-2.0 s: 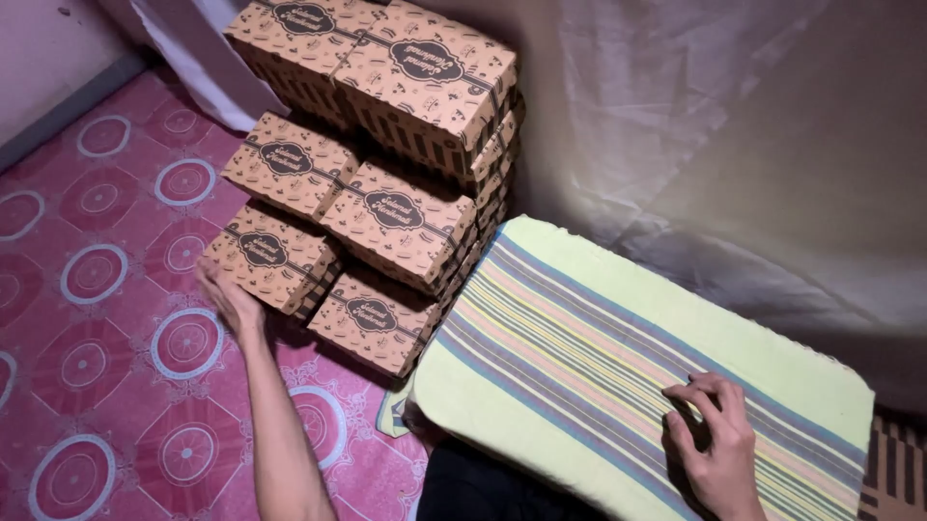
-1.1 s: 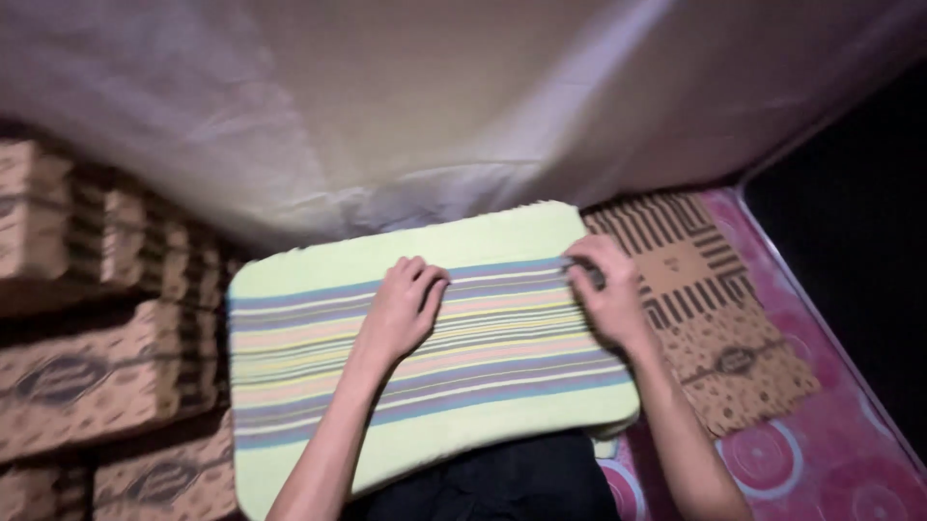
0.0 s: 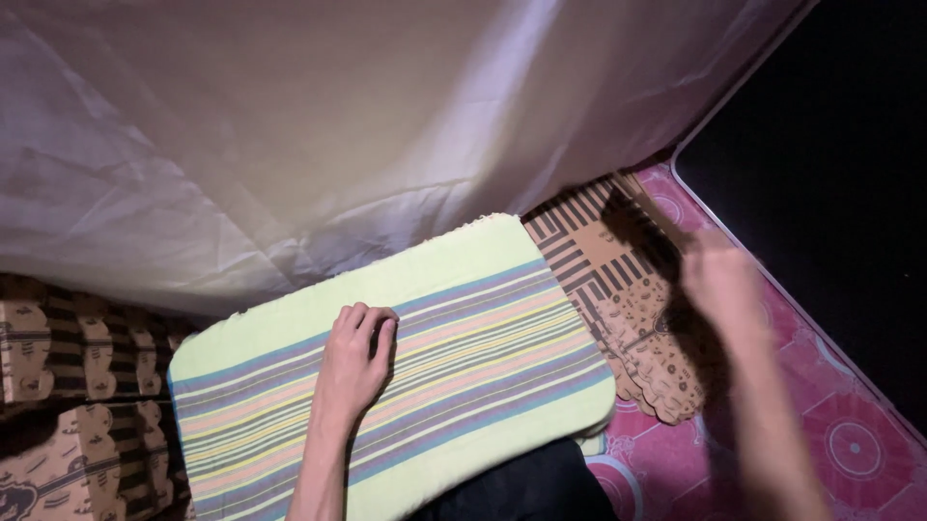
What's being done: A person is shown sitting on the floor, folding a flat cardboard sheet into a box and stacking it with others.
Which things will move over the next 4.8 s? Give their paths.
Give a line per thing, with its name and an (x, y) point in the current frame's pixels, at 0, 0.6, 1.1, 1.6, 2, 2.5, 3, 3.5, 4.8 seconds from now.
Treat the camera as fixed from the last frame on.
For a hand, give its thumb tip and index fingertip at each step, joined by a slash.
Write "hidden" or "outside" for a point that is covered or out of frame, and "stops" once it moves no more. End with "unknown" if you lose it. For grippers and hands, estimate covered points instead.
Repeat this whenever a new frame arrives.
printed brown cardboard box blank: (669, 282) (593, 254) (404, 357) (406, 349) (409, 361) (372, 384) (373, 394) (405, 387) (399, 356)
left hand: (391, 324)/(392, 323) (381, 330)/(384, 328) (316, 327)/(255, 274) (310, 348)/(261, 276) (268, 325)/(251, 283) (241, 315)/(231, 273) (304, 288)/(254, 253) (368, 279)/(326, 251) (376, 281)/(338, 257)
right hand: (703, 253)/(707, 242) (717, 179)/(704, 166) (483, 271)/(478, 247) (470, 227)/(463, 220) (455, 241)/(455, 196) (395, 249)/(418, 188) (365, 268)/(385, 202) (372, 283)/(354, 238) (392, 273)/(382, 265)

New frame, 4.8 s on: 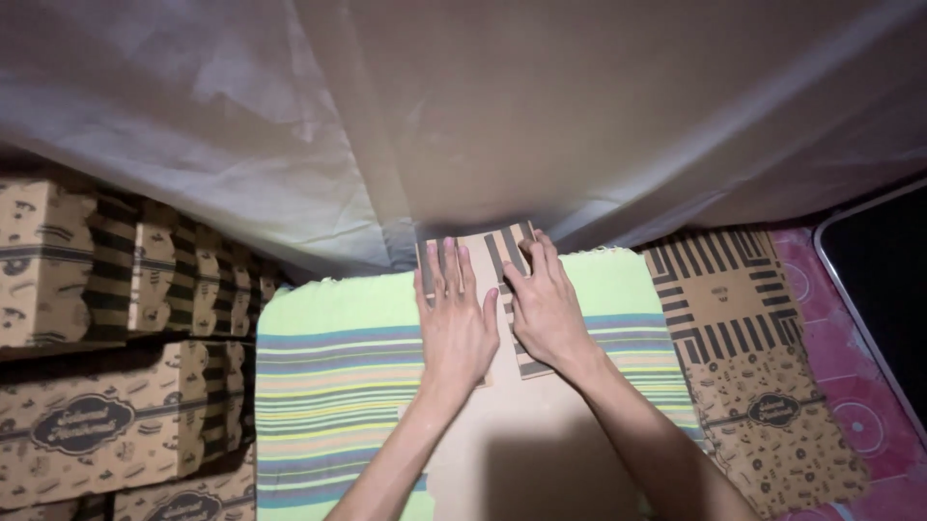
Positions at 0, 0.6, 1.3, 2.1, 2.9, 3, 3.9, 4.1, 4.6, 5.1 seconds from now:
printed brown cardboard box blank: (514, 391) (516, 396) (511, 405) (511, 424) (515, 451) (513, 449) (514, 444) (515, 446) (513, 444) (498, 469)
left hand: (497, 290)/(463, 250) (469, 276)/(470, 238) (456, 278)/(470, 248) (460, 279)/(454, 260) (493, 352)/(471, 303) (494, 352)/(471, 304) (494, 352)/(458, 305) (494, 353)/(460, 304) (441, 330)/(391, 296) (377, 321)/(377, 288)
right hand: (516, 286)/(506, 273) (523, 279)/(511, 260) (527, 274)/(527, 260) (536, 281)/(539, 247) (499, 353)/(491, 299) (499, 353)/(491, 299) (500, 354)/(494, 299) (500, 353)/(492, 296) (510, 335)/(523, 289) (521, 349)/(513, 285)

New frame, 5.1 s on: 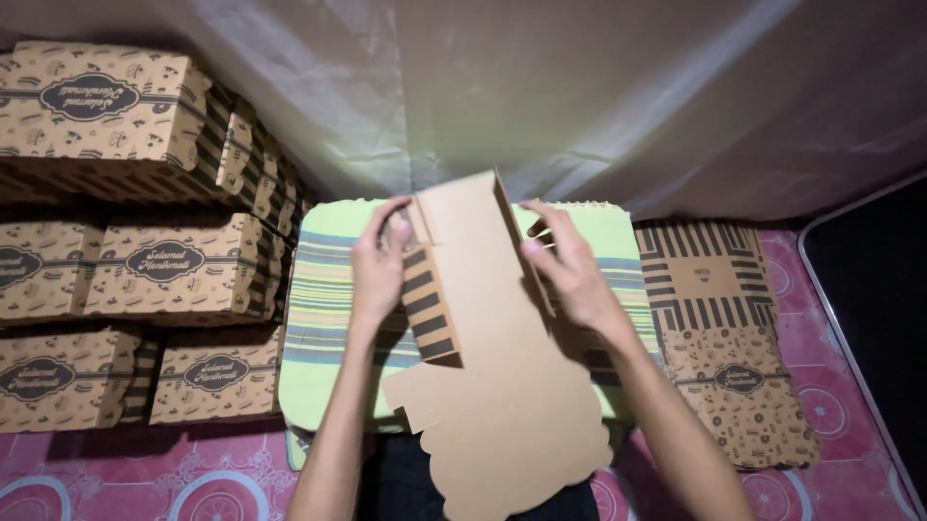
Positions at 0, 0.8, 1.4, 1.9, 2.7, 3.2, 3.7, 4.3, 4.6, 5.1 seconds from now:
printed brown cardboard box blank: (492, 347) (490, 284) (486, 290) stops
left hand: (411, 220)/(414, 196) (350, 309)/(312, 289) (489, 386)/(486, 348) (494, 340)/(486, 339) (511, 362)/(537, 339) (512, 364)/(534, 342) (513, 361)/(537, 338) (504, 363)/(534, 333) stops
right hand: (524, 240)/(523, 202) (591, 227)/(592, 181) (579, 375)/(563, 335) (568, 374)/(558, 343) (561, 332)/(575, 334) (624, 352)/(623, 346) (616, 331)/(611, 316) (600, 371)/(602, 330) (638, 351)/(629, 337) (635, 337)/(622, 334)

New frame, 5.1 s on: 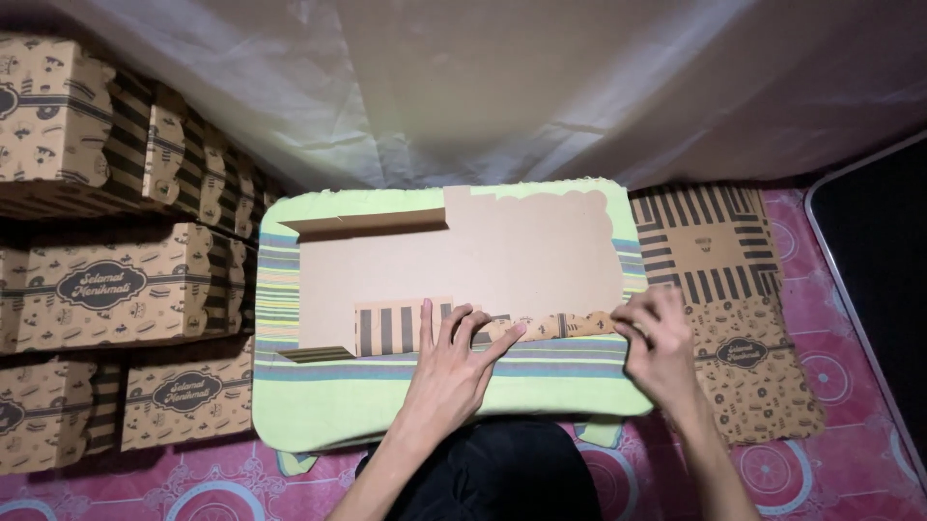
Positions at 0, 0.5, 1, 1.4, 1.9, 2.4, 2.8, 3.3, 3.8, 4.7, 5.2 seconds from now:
printed brown cardboard box blank: (459, 274) (462, 268) (462, 261) (469, 264) (441, 202) (447, 211) (450, 209) (465, 233) (457, 235) (463, 219) (466, 212)
left hand: (488, 358)/(520, 322) (488, 354)/(520, 317) (320, 372)/(321, 350) (405, 444)/(400, 438) (496, 355)/(493, 339) (411, 395)/(396, 376) (429, 381)/(414, 347) (404, 396)/(398, 357) (401, 408)/(375, 351) (380, 339)/(375, 342) (434, 337)/(456, 308)
right hand: (629, 320)/(615, 318) (577, 349)/(586, 311) (625, 300)/(617, 301) (652, 227)/(655, 236) (537, 301)/(511, 287) (517, 375)/(519, 329) (505, 379)/(504, 354) (560, 381)/(557, 340) (531, 400)/(510, 343) (532, 338)/(543, 331) (498, 326)/(492, 310)

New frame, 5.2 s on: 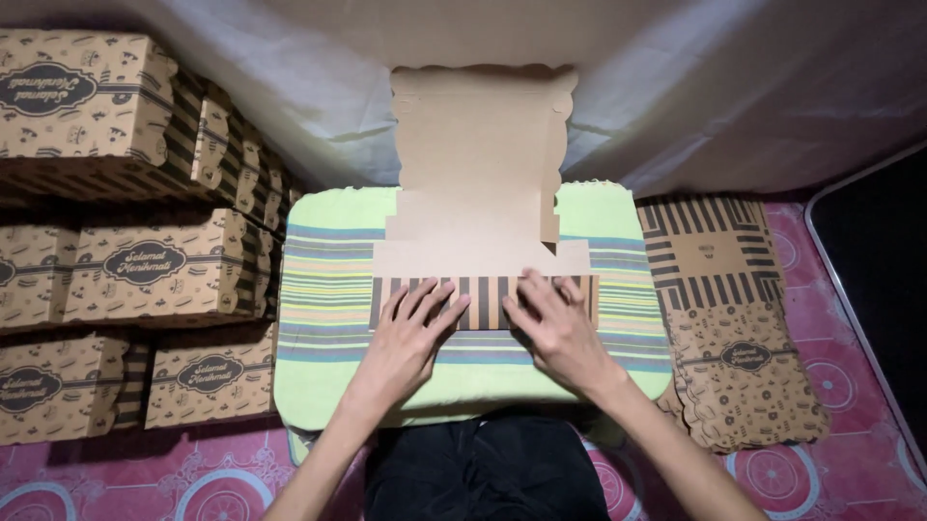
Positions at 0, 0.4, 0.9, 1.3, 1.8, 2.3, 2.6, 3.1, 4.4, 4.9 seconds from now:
printed brown cardboard box blank: (479, 210) (476, 207) (477, 211) (477, 226) stops
left hand: (449, 326)/(469, 299) (459, 328)/(466, 300) (375, 346)/(369, 315) (354, 361)/(377, 331) (404, 338)/(402, 284) (416, 367)/(434, 349) (418, 362)/(420, 317) (423, 332)/(420, 299) (384, 317)/(376, 271) (393, 323)/(377, 262)
right hand: (509, 316)/(503, 302) (507, 335)/(500, 305) (609, 341)/(634, 284) (612, 340)/(584, 318) (574, 317)/(562, 292) (548, 360)/(522, 344) (559, 350)/(573, 307) (554, 337)/(553, 302) (441, 339)/(418, 324) (452, 337)/(417, 324)

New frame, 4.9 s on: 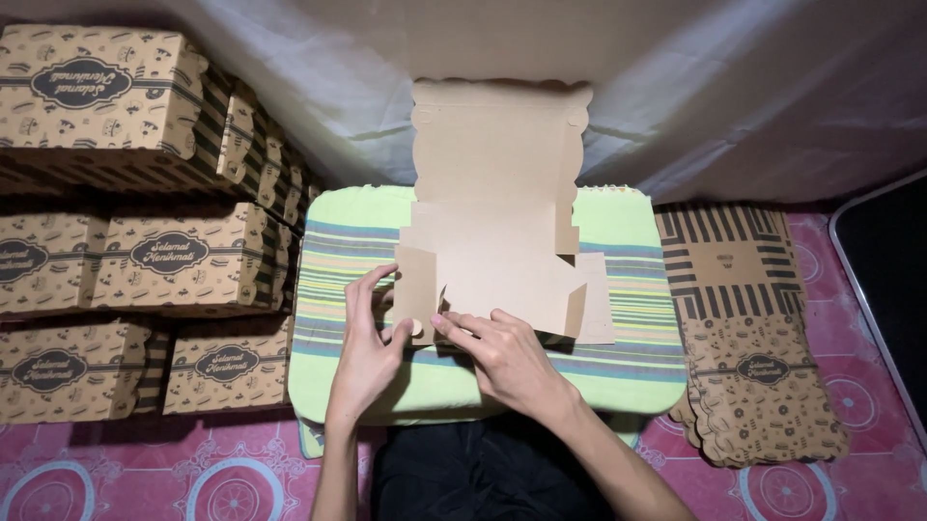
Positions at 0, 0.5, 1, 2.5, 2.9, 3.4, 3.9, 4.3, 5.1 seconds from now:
left hand: (411, 322)/(398, 260) (434, 324)/(407, 270) (435, 324)/(408, 271) (438, 332)/(442, 322) (444, 337)/(440, 326) (436, 361)/(437, 331) (432, 363)/(426, 338) (432, 354)/(432, 346) (431, 350)/(443, 334)
right hand: (469, 338)/(435, 324) (465, 340)/(436, 332) (464, 347)/(434, 339) (442, 333)/(441, 341) (443, 336)/(438, 344) (440, 350)/(440, 354) (457, 354)/(453, 357) (449, 344)/(447, 359) (597, 331)/(609, 303)

